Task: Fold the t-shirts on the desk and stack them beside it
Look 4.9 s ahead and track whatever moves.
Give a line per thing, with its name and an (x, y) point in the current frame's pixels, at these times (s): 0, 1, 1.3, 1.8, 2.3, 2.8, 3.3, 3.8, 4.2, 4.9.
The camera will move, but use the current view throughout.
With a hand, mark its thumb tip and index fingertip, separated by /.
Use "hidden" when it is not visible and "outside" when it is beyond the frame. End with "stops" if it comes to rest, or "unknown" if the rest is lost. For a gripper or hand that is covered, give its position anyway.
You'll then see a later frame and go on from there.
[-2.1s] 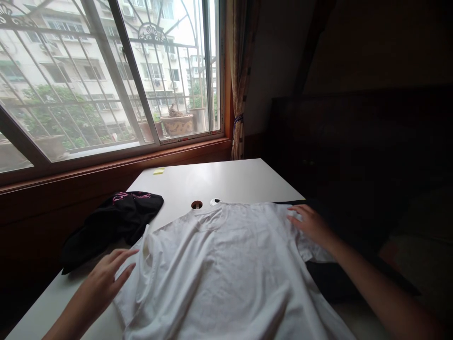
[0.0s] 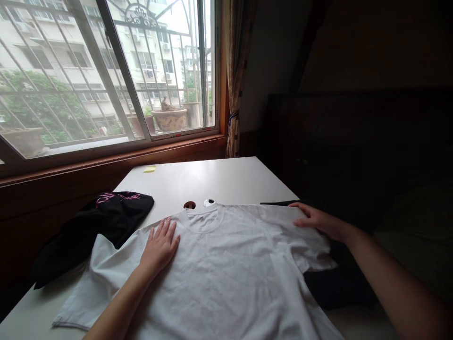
left hand: (177, 237)/(176, 223) (183, 229)/(177, 217) (180, 228)/(175, 215) stops
right hand: (295, 221)/(287, 209) (221, 225)/(221, 211) (231, 216)/(231, 204) (233, 216)/(232, 204) (234, 216)/(232, 205) (222, 220)/(220, 207) (228, 218)/(228, 206) (312, 232)/(322, 222) (310, 238)/(318, 242) (274, 228)/(269, 225)

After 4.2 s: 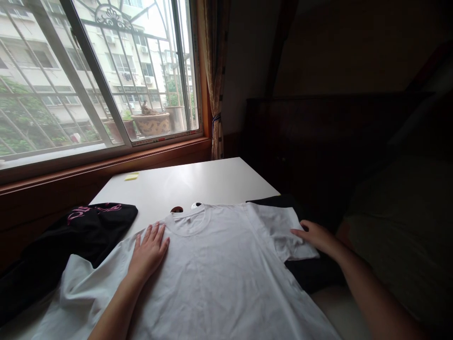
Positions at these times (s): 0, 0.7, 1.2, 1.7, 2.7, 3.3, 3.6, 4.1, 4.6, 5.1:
left hand: (166, 239)/(164, 226) (166, 239)/(164, 226) (166, 239)/(164, 226) (182, 243)/(185, 234) (210, 242)/(212, 237) (210, 244)/(213, 240) (206, 244)/(212, 238) (208, 241)/(214, 236) (216, 248)/(216, 233) unknown
right hand: (291, 229)/(298, 232) (257, 224)/(253, 222) (242, 245)/(241, 250) (260, 240)/(257, 242) (289, 262)/(282, 262) (245, 210)/(240, 210) (235, 205)/(231, 208) (238, 204)/(237, 207) (230, 225)/(225, 215) (229, 221)/(230, 208)

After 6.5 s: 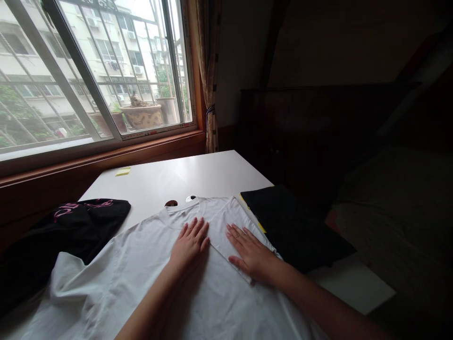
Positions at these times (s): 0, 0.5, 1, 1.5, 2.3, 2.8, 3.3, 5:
white t-shirt: (200, 278) (199, 279) (198, 281) (198, 278) (198, 283) (196, 283) (192, 281) (188, 280)
left hand: (208, 239)/(209, 223) (208, 239)/(208, 223) (208, 239)/(207, 223) (207, 239)/(207, 223) (194, 237)/(191, 220) (156, 234)/(152, 221) (162, 231)/(160, 218) (54, 302)/(45, 310)
right hand: (230, 259)/(224, 233) (243, 275)/(236, 246) (227, 253)/(223, 231) (221, 222)/(224, 207) (226, 215)/(225, 204) (228, 215)/(225, 204) (201, 214)/(202, 203) (212, 208)/(210, 201)

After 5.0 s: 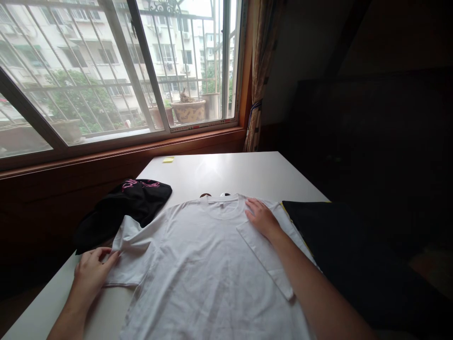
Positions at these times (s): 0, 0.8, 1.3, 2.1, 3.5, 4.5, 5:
white t-shirt: (216, 274) (217, 274) (217, 274) (216, 276) (213, 278) (209, 283) (220, 291)
left hand: (119, 250)/(113, 254) (125, 235)/(118, 224) (187, 286)/(200, 266) (160, 271)/(165, 273) (154, 270)/(161, 271) stops
right hand: (248, 210)/(245, 202) (248, 211)/(245, 203) (248, 211)/(244, 203) (168, 255)/(172, 234) (165, 211)/(163, 206) (210, 220)/(205, 220) (266, 226)/(269, 235)

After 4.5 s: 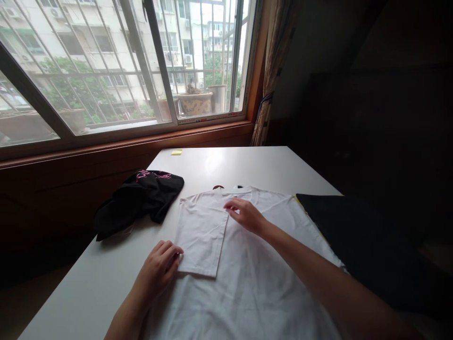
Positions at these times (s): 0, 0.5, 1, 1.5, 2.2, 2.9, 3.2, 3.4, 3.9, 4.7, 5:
white t-shirt: (234, 268) (243, 276) (245, 277) (246, 276) (247, 276) (242, 273) (238, 266) (237, 261) (235, 249) (236, 247) (239, 256)
left hand: (178, 256)/(183, 256) (181, 257)/(184, 256) (181, 257)/(184, 255) (181, 257)/(185, 254) (189, 255)/(195, 243) (206, 225)/(201, 209) (202, 217)/(198, 202) (202, 210)/(196, 197) (201, 198)/(195, 188) (202, 197)/(195, 187) (201, 204)/(194, 194)
right hand: (229, 209)/(224, 210) (284, 217)/(287, 225) (281, 219)/(284, 225) (283, 220)/(283, 225) (284, 221)/(281, 223) (274, 222)/(271, 208) (264, 212)/(263, 200) (260, 205)/(259, 194) unknown

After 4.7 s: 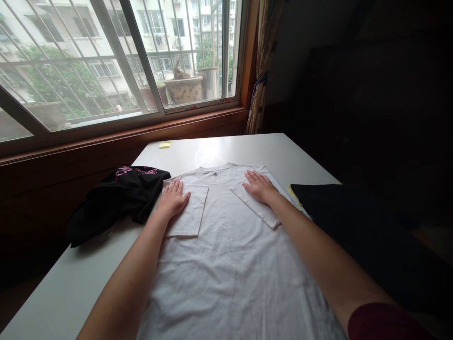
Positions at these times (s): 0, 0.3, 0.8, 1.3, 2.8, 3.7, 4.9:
white t-shirt: (226, 244) (229, 254) (234, 285) (236, 281) (231, 285) (238, 274) (251, 255)
left hand: (189, 193)/(182, 182) (188, 201)/(181, 190) (170, 252)/(160, 231) (156, 289)/(145, 260) (159, 261)/(161, 239) (221, 215)/(219, 199) (205, 190)/(197, 181)

